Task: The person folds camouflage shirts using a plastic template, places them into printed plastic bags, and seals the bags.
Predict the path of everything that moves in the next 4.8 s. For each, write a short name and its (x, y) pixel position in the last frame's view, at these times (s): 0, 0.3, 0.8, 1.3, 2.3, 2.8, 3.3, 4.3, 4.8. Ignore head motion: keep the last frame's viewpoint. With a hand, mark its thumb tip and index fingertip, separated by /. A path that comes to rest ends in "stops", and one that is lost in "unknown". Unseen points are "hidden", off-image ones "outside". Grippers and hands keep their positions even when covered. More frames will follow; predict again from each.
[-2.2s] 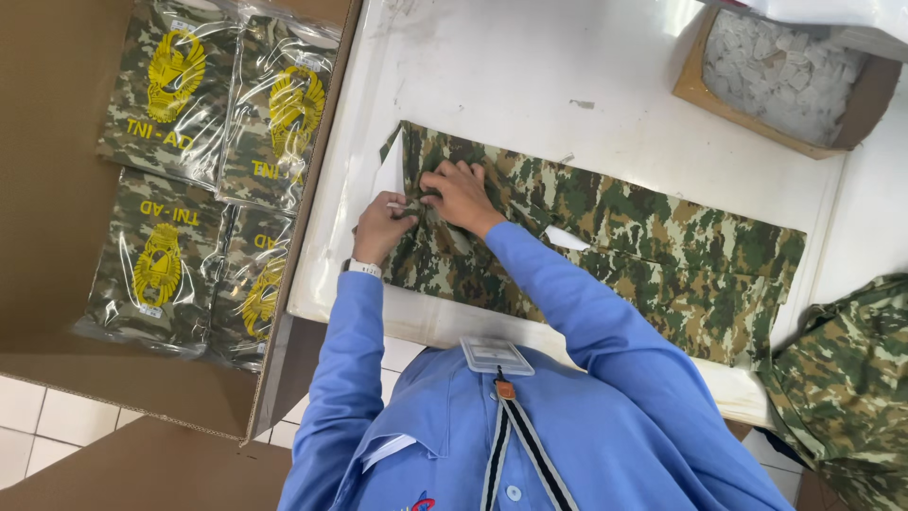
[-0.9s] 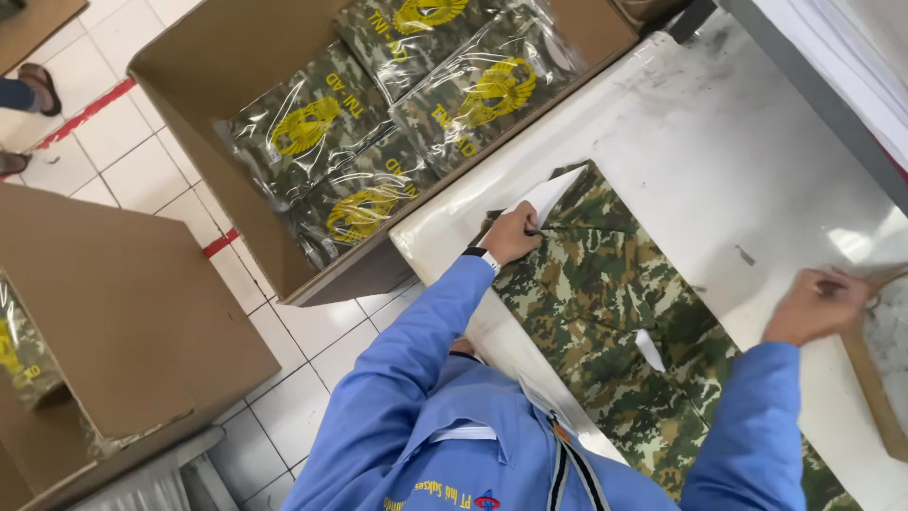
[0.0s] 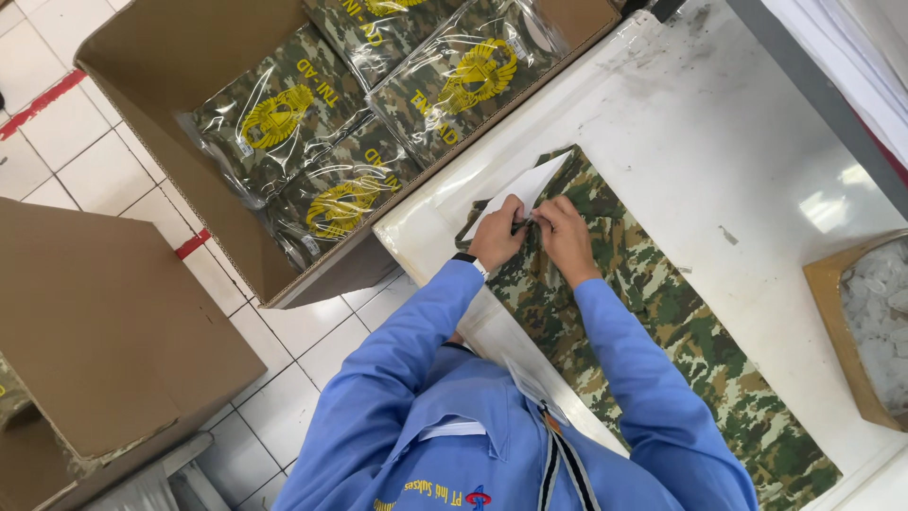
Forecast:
camouflage shirt: (645, 334) (646, 334) (648, 334) (637, 343) (618, 327) (624, 335) (623, 336) (552, 260) (528, 280)
left hand: (524, 228)/(519, 217) (522, 225)/(518, 214) (523, 220)/(519, 209) (490, 235)/(500, 216) (596, 288)/(614, 290) (543, 295)/(536, 280) (532, 283)/(528, 278) (509, 282)/(481, 275) (465, 215)/(459, 213)
right hand: (541, 216)/(536, 216) (539, 216)/(530, 213) (535, 239)/(530, 220) (610, 325)/(635, 298) (776, 453)/(782, 429) outside/(789, 498) (795, 507)/(793, 492) (634, 219)/(641, 204) (599, 272)/(611, 266)

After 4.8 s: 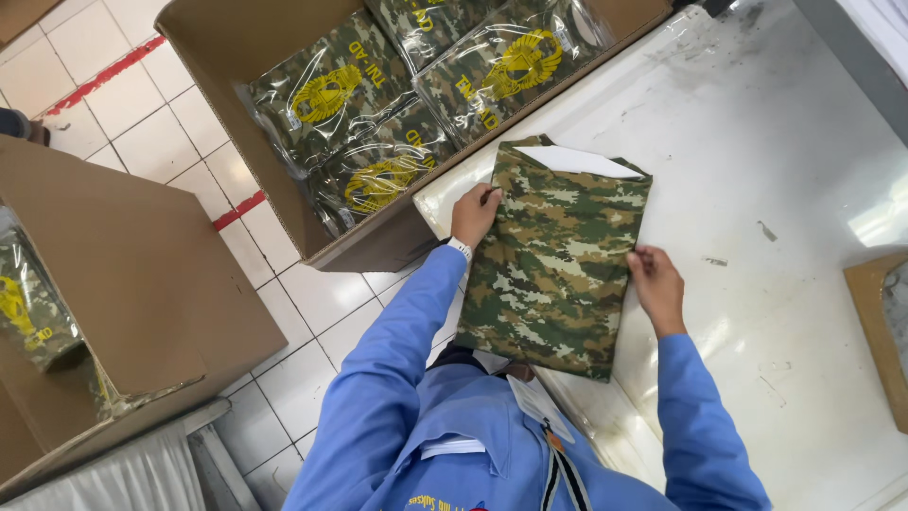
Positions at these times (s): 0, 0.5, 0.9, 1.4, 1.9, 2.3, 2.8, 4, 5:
camouflage shirt: (556, 258) (555, 257) (601, 235) (767, 276) (691, 335) stops
clear plastic bag with yellow print: hidden hidden hidden hidden hidden hidden outside (886, 431) (681, 396)
left hand: (500, 190)/(493, 189) (503, 172)/(487, 168) (567, 139)/(560, 122) (650, 248)/(679, 255) (592, 303)/(612, 294) (614, 316)/(634, 295) (615, 319)/(632, 297) (726, 347)/(739, 333) (610, 310)/(586, 339)
right hand: (628, 256)/(640, 252) (634, 196)/(648, 198) (715, 204)/(720, 198) (773, 407)/(792, 403) (703, 464)/(709, 446) outside outside (716, 437)/(736, 413) (632, 321)/(614, 324)

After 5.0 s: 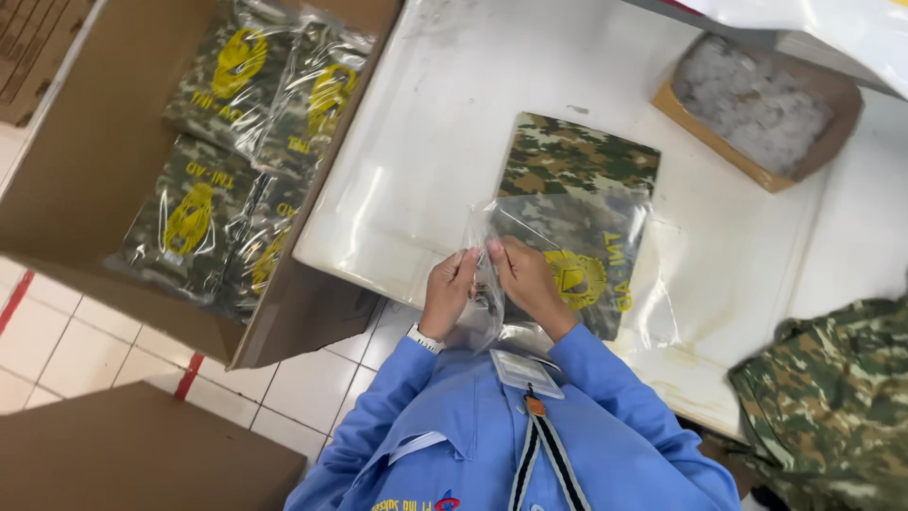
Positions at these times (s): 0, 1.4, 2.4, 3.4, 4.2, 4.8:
clear plastic bag with yellow print: (567, 277) (402, 243) (440, 122) (585, 70) (620, 96) (604, 83)
left hand: (474, 246)/(472, 281) (303, 230)/(288, 232) (432, 212)/(418, 189) (542, 121)/(535, 85) (537, 127)/(534, 119) (535, 113)/(534, 102)
right hand: (495, 244)/(492, 256) (468, 145)/(446, 142) (560, 175)/(566, 176) (675, 157)/(675, 159) (681, 237)/(672, 223) (557, 162)/(551, 167)

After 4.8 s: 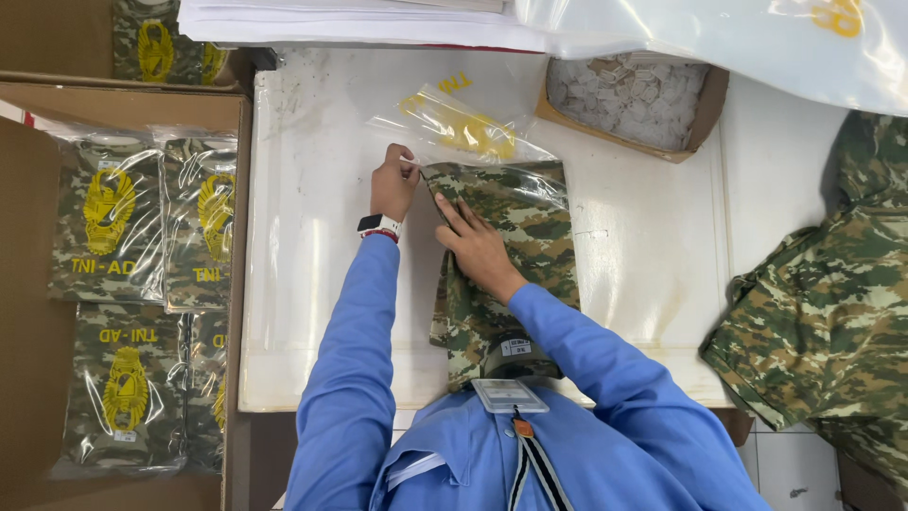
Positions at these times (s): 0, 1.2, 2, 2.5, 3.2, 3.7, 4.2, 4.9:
camouflage shirt: (504, 270) (502, 275) (491, 261) (472, 223) (357, 125) (330, 121) stops
clear plastic bag with yellow print: (465, 131) (485, 148) (489, 267) (471, 241) (359, 140) (331, 130) stops
camouflage shirt: (823, 319) (823, 319) (823, 319) (823, 319) (823, 319) (823, 319) (823, 319) (904, 357)
left hand: (416, 169)/(410, 160) (425, 226)/(420, 228) (416, 357)/(407, 364) (409, 340)/(391, 335) (362, 374)/(336, 351) (369, 367)/(344, 340) (509, 362)/(523, 336) (754, 370)/(744, 375)
right hand: (451, 227)/(447, 234) (577, 229)/(582, 233) (586, 361)/(587, 358) (574, 324)/(571, 331) (418, 200)/(429, 185) (473, 272)/(468, 246) (642, 393)/(654, 378) (812, 384)/(787, 382)

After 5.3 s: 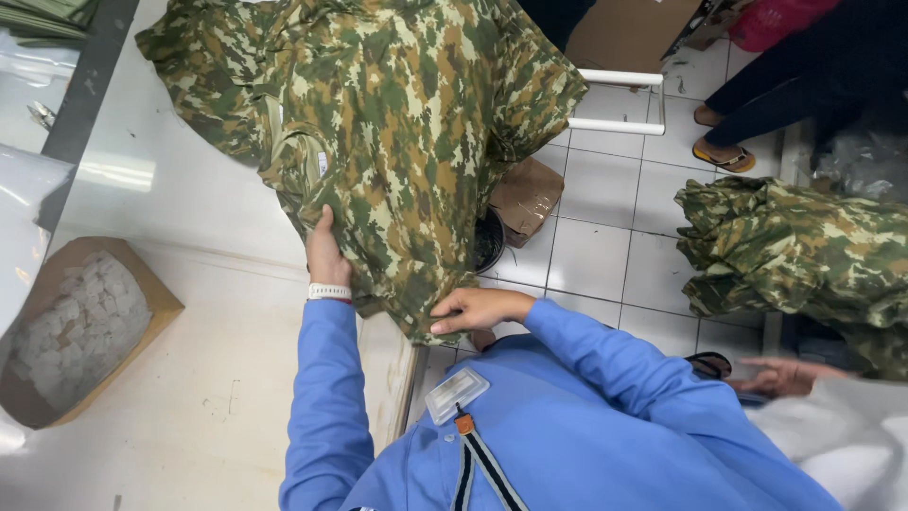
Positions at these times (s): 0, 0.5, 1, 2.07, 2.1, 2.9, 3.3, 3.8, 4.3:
camouflage shirt: (397, 149) (416, 175) (212, 481) (228, 498) (233, 491) outside outside (239, 498) (243, 467)
left hand: (325, 204)/(333, 203) (451, 320)/(465, 328) outside outside outside outside outside outside outside
right hand: (437, 330)/(433, 333) (498, 158)/(521, 120) (384, 284)/(348, 284) (350, 323)/(349, 309) (347, 314)/(354, 298) (324, 334)/(328, 332) (296, 343)/(301, 326) (361, 342)/(387, 305) (237, 301)/(227, 290)

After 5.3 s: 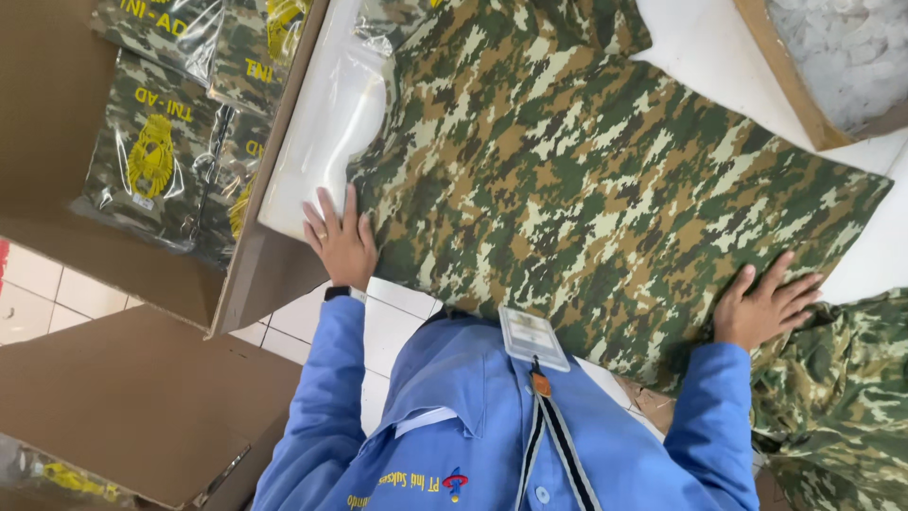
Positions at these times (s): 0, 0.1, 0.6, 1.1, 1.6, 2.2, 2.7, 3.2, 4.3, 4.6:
camouflage shirt: (596, 192) (607, 209) stops
left hand: (371, 219)/(354, 189) (355, 221)/(340, 192) (362, 219)/(345, 190) (357, 219)/(340, 188) (361, 220)/(342, 185) (366, 216)/(350, 186) (383, 138)/(355, 96) outside outside outside
right hand: (752, 269)/(790, 257) (752, 269)/(790, 256) (540, 224)/(547, 218) (483, 73)/(488, 73) (538, 51)/(538, 59) outside (822, 341)/(824, 339) (658, 244)/(660, 228) outside outside

